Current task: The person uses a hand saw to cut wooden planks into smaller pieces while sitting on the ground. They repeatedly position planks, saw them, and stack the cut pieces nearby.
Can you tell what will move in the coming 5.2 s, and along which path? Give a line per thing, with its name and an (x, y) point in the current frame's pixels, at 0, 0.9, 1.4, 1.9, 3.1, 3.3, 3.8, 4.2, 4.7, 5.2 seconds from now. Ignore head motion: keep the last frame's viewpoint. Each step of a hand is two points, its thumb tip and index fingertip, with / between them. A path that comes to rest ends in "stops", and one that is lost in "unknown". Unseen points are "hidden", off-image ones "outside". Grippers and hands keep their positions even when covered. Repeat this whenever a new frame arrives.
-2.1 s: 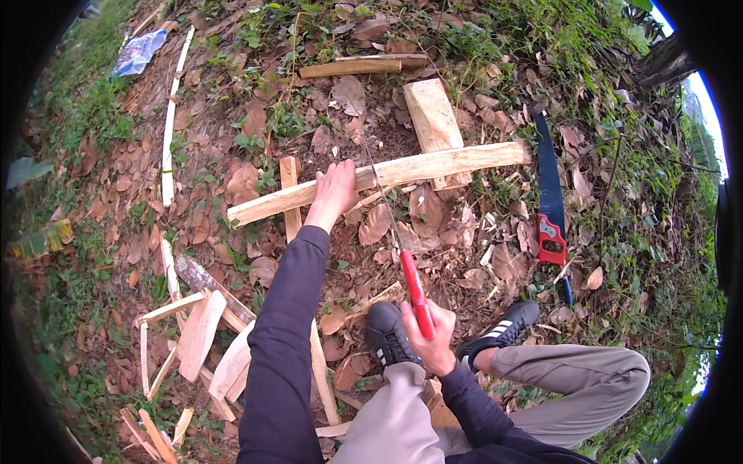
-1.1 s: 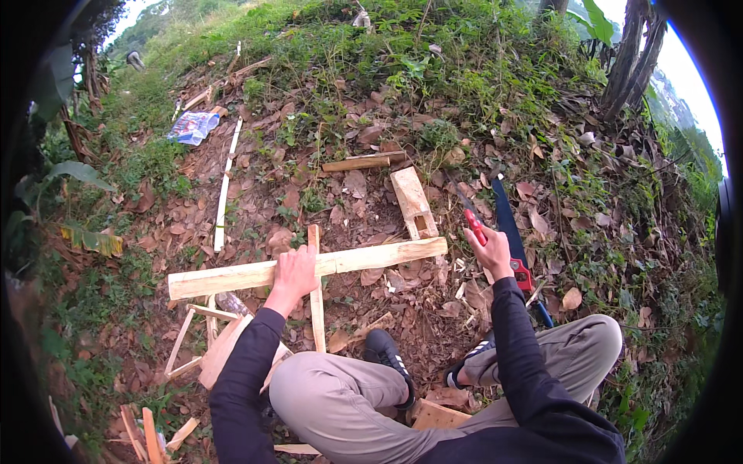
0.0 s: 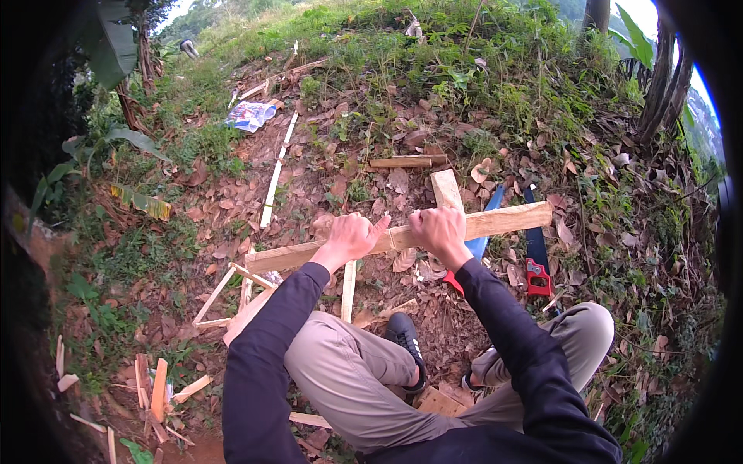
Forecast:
pale wooden plank: (397, 238) (386, 216) (398, 224) (377, 226) (390, 226) (401, 251) (407, 288) (410, 290) (407, 289) (408, 301)
left hand: (389, 224)/(363, 238) (377, 219)/(366, 205) (370, 233)/(366, 218) (361, 212)/(360, 209) (367, 230)/(369, 211) (390, 258)/(371, 244) (383, 275)/(372, 285) (374, 278)/(350, 286) (377, 289)/(348, 284) (369, 304)/(347, 301)
right hand: (417, 212)/(428, 224) (423, 227)/(421, 211) (432, 220)/(425, 207) (409, 241)/(417, 222) (418, 231)/(428, 212) (426, 226)/(441, 248) (428, 271)/(438, 283) (441, 276)/(448, 287) (428, 286)/(436, 281) (364, 296)/(369, 294)

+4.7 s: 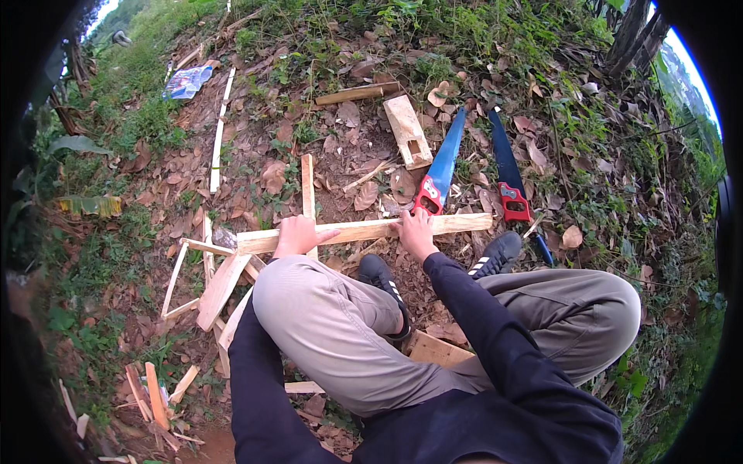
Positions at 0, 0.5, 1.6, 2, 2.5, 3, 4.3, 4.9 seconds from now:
pale wooden plank: (369, 230) (373, 243) (378, 250) (375, 254) (377, 249) (377, 240) (442, 216) (396, 161)
pale wooden plank piece: hidden hidden hidden hidden hidden hidden (343, 257) (328, 200)
left hand: (336, 235)/(305, 235) (331, 253)/(308, 254) (336, 265)/(307, 269) (335, 275)/(306, 276) (316, 268)/(310, 257) (320, 268)/(304, 274) (315, 295)/(301, 303) (340, 234)/(332, 236)
right hand: (392, 224)/(400, 217) (324, 245)/(330, 242) (329, 254)/(340, 259) (327, 255)/(342, 267) (324, 259)/(331, 242) (316, 261)/(343, 255) (374, 229)/(382, 216) (401, 181)/(400, 157)

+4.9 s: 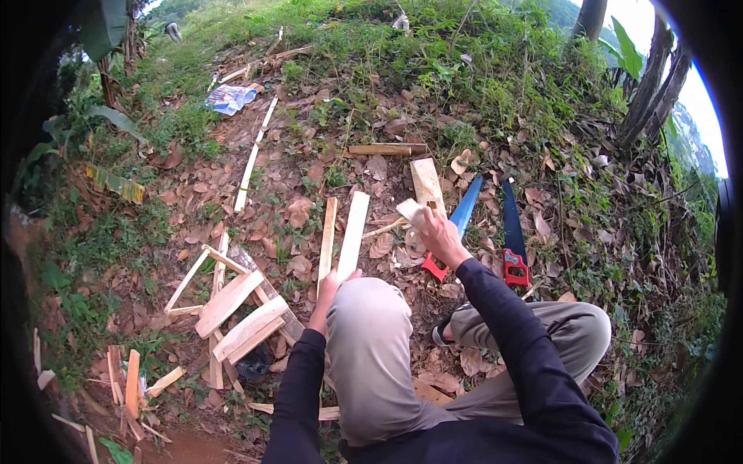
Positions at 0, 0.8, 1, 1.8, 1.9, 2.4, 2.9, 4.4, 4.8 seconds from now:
red-handled hand saw: (460, 218) (456, 226) (453, 231) (503, 232) (514, 241) (501, 240) stops
pale wooden plank: (418, 217) (363, 227) (362, 232) (361, 250) (370, 252) (391, 232) (420, 241) (422, 256) (427, 255)
pale wooden plank piece: (352, 241) (376, 228) (375, 233) (369, 256) (379, 253) (377, 252) (345, 246) (323, 186) (323, 186)
left hand: (358, 273)/(349, 275) (389, 240)/(382, 238) (387, 246)/(380, 245) (387, 265)/(382, 264) (391, 263)/(387, 263) (370, 244)/(382, 247) (335, 224)/(346, 231) (249, 344)/(253, 346) (239, 340)/(242, 340)
right hand: (419, 235)/(422, 213) (425, 249)/(439, 248) (422, 261)/(436, 262) (502, 278)/(507, 281) (508, 280)/(515, 282) (383, 248)/(383, 243) (423, 258)/(413, 252) (424, 260)/(419, 264) (429, 259)/(424, 265)

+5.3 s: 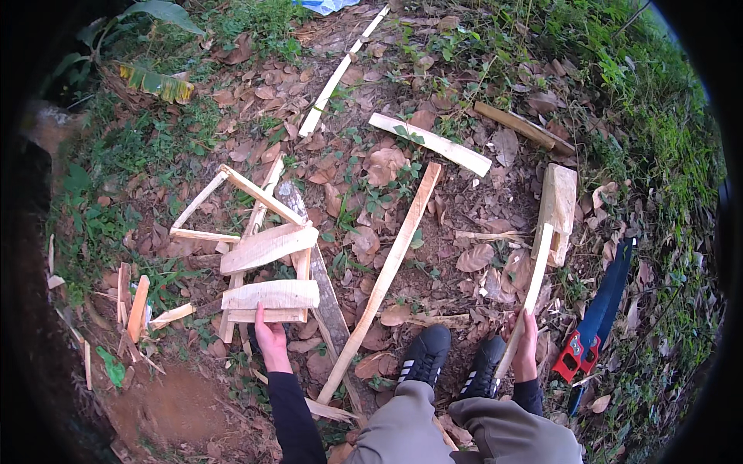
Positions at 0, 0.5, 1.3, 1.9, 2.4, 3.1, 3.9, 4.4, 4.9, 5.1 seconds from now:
pale wooden plank: (531, 302) (545, 291) (620, 333) (581, 338) (506, 268) (509, 264) (504, 260) (505, 263) (502, 261) (513, 262)
small wooden chair frame: (267, 258) (384, 221) (496, 235) (514, 240) stops
left hand: (258, 305)/(259, 298) (347, 282)/(353, 268) (445, 274)/(444, 262) (482, 281)/(481, 284) (471, 230)/(465, 226) (463, 230)/(463, 214) (468, 219)/(456, 209) (458, 225)/(452, 210) (456, 221)/(455, 207) (461, 219)/(460, 209)
right hand: (526, 310)/(517, 312) (531, 297)/(532, 291) (604, 327)/(608, 322) (574, 336)/(572, 327) (498, 313)/(499, 301) (551, 306)/(558, 294) (550, 302)/(552, 300) (536, 310)/(549, 299) (538, 310)/(548, 301) (543, 311)/(552, 308)

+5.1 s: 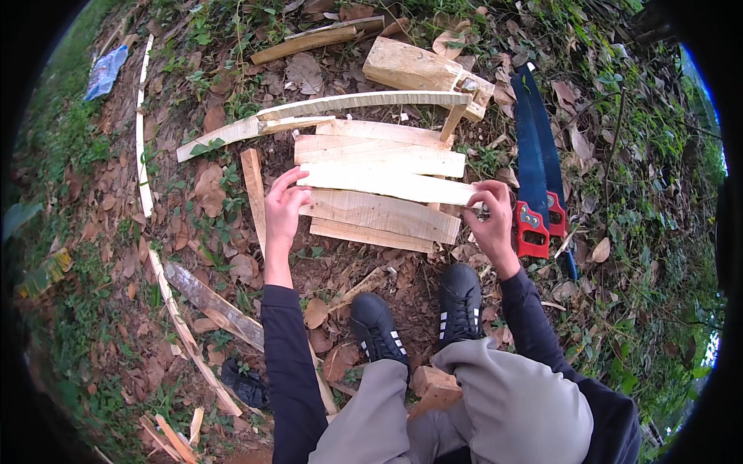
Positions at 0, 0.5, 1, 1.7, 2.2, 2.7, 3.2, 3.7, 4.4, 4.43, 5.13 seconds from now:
pale wooden plank: (388, 184) (377, 188) (396, 204) (375, 199) (386, 189) (384, 187) (382, 187) (383, 185) (382, 186) (381, 187) (366, 184)
left hand: (303, 183)/(298, 172) (300, 183)/(291, 173) (304, 215)/(296, 197) (378, 252)/(370, 239) (324, 182)/(301, 177) (310, 179)/(294, 177) (311, 175)/(296, 171) (290, 178)/(292, 177) (293, 178)/(296, 184) (293, 177)/(296, 184) (278, 172)/(280, 177)
right hand: (464, 209)/(472, 201) (455, 200)/(460, 187) (493, 196)/(498, 180) (400, 228)/(401, 201) (456, 204)/(471, 193) (459, 202)/(467, 191) (455, 201)/(465, 195) (453, 191)/(465, 196) (452, 195)/(461, 196) (452, 196)/(460, 196) (439, 198)/(452, 202)

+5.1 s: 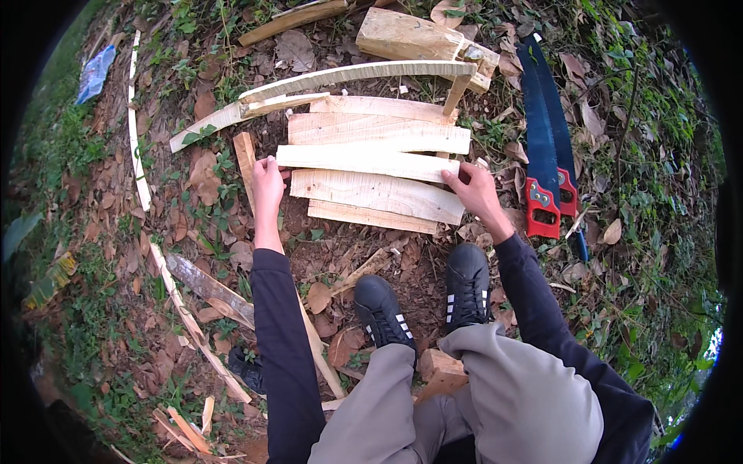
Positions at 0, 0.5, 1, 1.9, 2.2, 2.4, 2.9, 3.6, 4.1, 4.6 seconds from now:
red-handled hand saw: (541, 146) (541, 146) (541, 146) (541, 146) (541, 146) (541, 146) (541, 146) (559, 145) hidden (524, 413)
pale wooden plank: (368, 161) (364, 159) (360, 156) (376, 284) (374, 346) (316, 281) (298, 265) (203, 297) (120, 278) (105, 401)
left hand: (276, 153)/(278, 158) (287, 153)/(281, 158) (279, 162)/(262, 159) (346, 356)/(288, 352) (347, 418)/(283, 420) (351, 317)/(307, 245) (261, 279)/(304, 233) (168, 279)/(200, 250) (121, 300)/(105, 241) (145, 416)/(94, 394)
right hand: (445, 175)/(458, 178) (441, 172)/(458, 180) (443, 167)/(460, 176) (413, 280)/(403, 222) (410, 322)/(409, 279) (363, 329)/(363, 287) (498, 225)/(506, 222) (575, 211)/(570, 219) unknown

